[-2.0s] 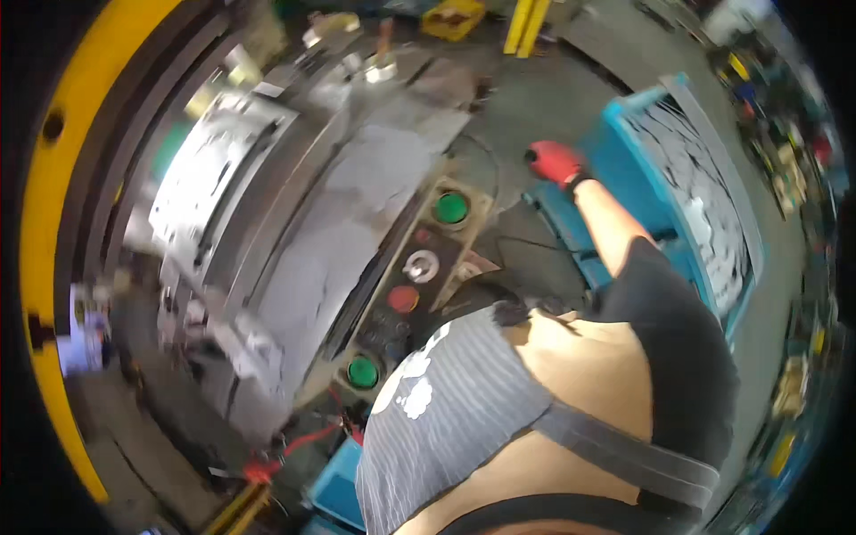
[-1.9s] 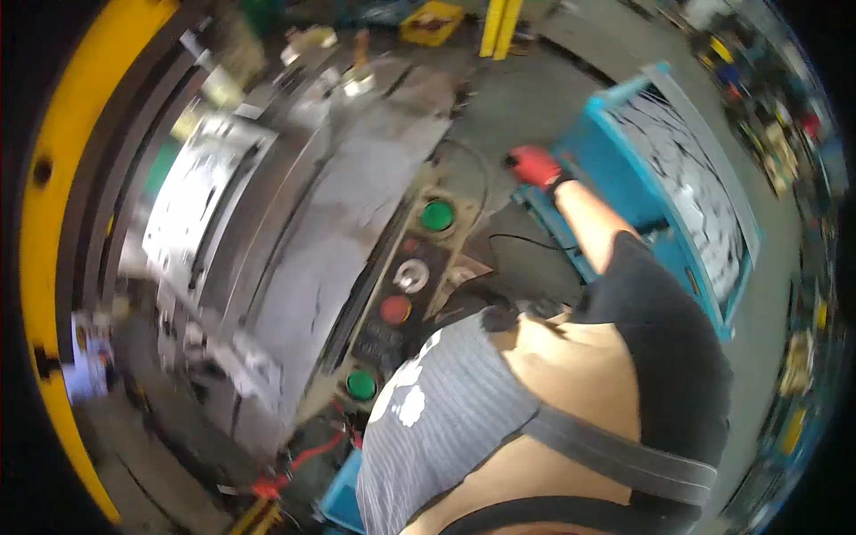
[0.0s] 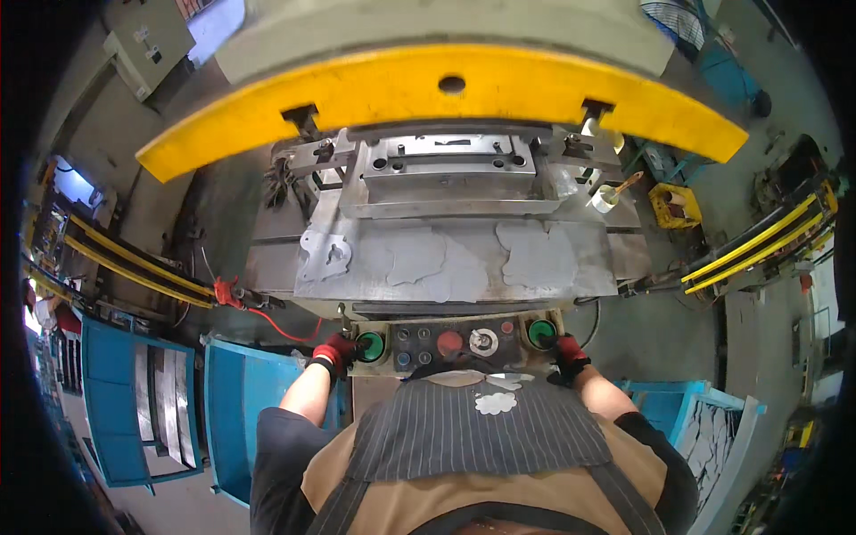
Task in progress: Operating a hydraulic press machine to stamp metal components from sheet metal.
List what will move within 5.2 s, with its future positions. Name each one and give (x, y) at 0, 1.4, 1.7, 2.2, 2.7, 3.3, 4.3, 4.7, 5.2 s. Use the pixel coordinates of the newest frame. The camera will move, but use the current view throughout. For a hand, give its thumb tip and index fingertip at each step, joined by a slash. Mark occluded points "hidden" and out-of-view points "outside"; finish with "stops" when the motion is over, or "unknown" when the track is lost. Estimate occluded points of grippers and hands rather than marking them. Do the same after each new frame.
long metal pickup tool: (344, 322) (424, 139) (383, 165) (311, 292) (305, 292) (337, 292) (357, 292) (348, 314) (336, 333)
stamped metal plate with cutouts: (439, 143) (439, 143) (419, 117) (320, 254) stops
flat gray sheet metal blank: (445, 269) (445, 269) (445, 269) (445, 269) (445, 269) (435, 265) (431, 256) (474, 161) (449, 125)
left hand: (365, 345)/(358, 351) (431, 158)/(422, 152) (385, 205)/(382, 200) (321, 320)/(315, 311) (304, 305)/(317, 314) (352, 317)/(356, 324) (372, 319)/(373, 321) (361, 341)/(355, 338) (359, 356)/(355, 349)
right hand: (544, 338)/(543, 334) (556, 327)/(558, 317) (545, 319)/(546, 307) (509, 314)/(511, 297) (509, 321)/(512, 303) (425, 266)/(440, 233) (445, 252)/(457, 238) (503, 158)/(502, 151) (467, 114)/(477, 112)

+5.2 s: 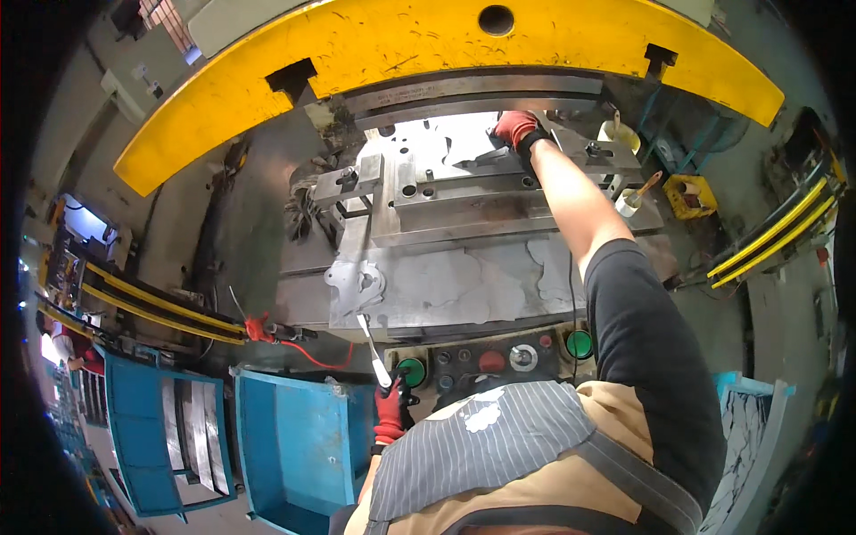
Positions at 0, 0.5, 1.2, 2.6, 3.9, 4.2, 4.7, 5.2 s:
long metal pickup tool: (376, 358) (342, 359) (334, 378) (342, 357) (346, 364) (350, 357) (345, 355) (336, 355)
left hand: (400, 381)/(396, 374) (369, 374)/(370, 370) (363, 388)/(363, 387) (373, 374)/(372, 370) (379, 379)/(376, 377) (383, 372)/(379, 371) (379, 369)/(375, 368) (368, 368)/(369, 367)
right hand: (492, 129)/(501, 127) (565, 181)/(562, 166) (507, 132)/(513, 134) (525, 120)/(520, 129) (501, 153)/(488, 136) (500, 147)/(484, 130) (492, 132)/(487, 126) (517, 132)/(528, 126)

